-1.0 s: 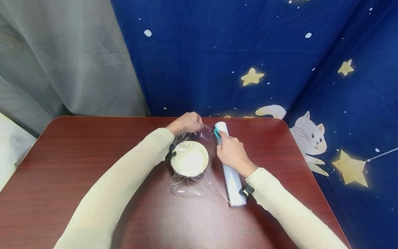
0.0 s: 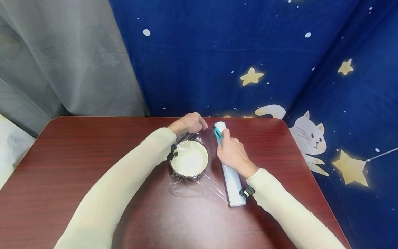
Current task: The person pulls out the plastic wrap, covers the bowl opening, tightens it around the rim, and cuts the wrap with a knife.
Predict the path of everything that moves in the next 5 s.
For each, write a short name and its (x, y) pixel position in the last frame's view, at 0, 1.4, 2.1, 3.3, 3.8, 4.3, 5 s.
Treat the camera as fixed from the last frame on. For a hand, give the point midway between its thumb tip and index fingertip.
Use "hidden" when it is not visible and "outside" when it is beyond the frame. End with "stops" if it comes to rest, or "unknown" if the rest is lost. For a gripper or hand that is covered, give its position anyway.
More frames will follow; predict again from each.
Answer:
teal utility knife: (220, 139) (222, 135) (219, 139) (221, 152) (224, 161) (228, 171) (233, 190)
right hand: (218, 141) (219, 138) (218, 141) (219, 153) (223, 163) (227, 175) (232, 194)

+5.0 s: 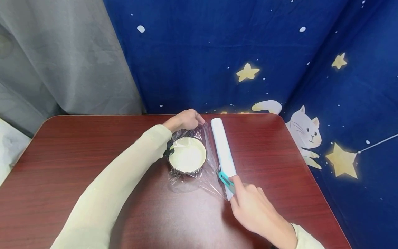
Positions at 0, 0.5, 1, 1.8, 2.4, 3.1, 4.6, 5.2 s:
teal utility knife: (230, 185) (233, 200) (239, 217) (255, 202) (257, 155) (254, 149) (265, 156) (265, 160)
left hand: (196, 123) (196, 123) (196, 124) (200, 126) (192, 121) (168, 144) (170, 151) (171, 152)
right hand: (229, 189) (232, 208) (238, 224) (254, 206) (257, 161) (252, 154) (260, 161) (265, 166)

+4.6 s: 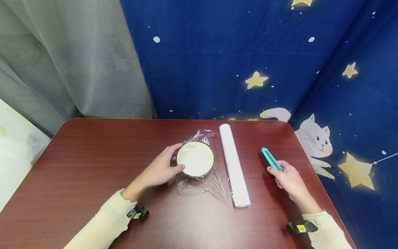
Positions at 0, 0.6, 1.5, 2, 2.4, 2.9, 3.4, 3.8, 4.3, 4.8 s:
teal utility knife: (274, 163) (273, 167) (276, 168) (274, 164) (275, 166) (276, 170) stops
bowl with cream interior: (195, 159) (195, 159) (195, 159) (195, 159) (195, 159) (195, 159) (195, 160) (195, 161) (195, 164) (195, 170)
left hand: (179, 155) (180, 155) (179, 156) (177, 154) (177, 153) (183, 152) (185, 156) (185, 159) (181, 166) (176, 175)
right hand: (268, 167) (273, 173) (276, 173) (267, 159) (244, 152) (210, 154) (203, 161) (204, 162) (208, 165) (208, 163)

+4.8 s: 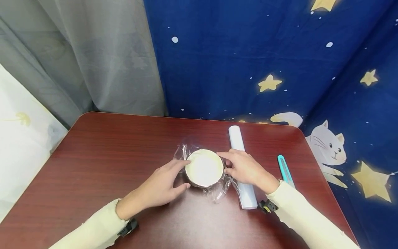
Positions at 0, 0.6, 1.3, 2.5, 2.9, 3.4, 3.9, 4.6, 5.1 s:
left hand: (186, 173) (198, 168) (203, 173) (201, 173) (199, 171) (197, 171) (194, 162) (188, 166) (190, 176)
right hand: (218, 163) (220, 157) (208, 166) (200, 171) (207, 167) (210, 163) (203, 166) (207, 172) (207, 177)

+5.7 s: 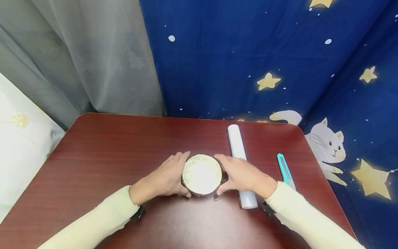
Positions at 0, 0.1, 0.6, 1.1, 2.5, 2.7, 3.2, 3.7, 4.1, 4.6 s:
right hand: (212, 176) (211, 174) (211, 180) (215, 182) (206, 165) (205, 168) (205, 160) (202, 166) (206, 158) (201, 162)

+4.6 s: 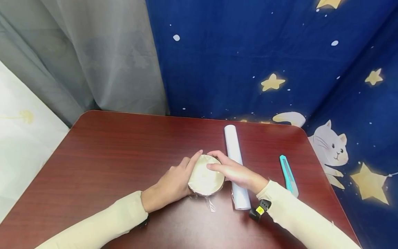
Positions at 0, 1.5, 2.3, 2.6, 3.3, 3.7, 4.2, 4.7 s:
left hand: (196, 172) (192, 174) (189, 171) (189, 166) (185, 163) (181, 168) (183, 162) (176, 164)
right hand: (203, 162) (206, 162) (207, 161) (206, 164) (209, 167) (213, 157) (207, 157) (206, 152)

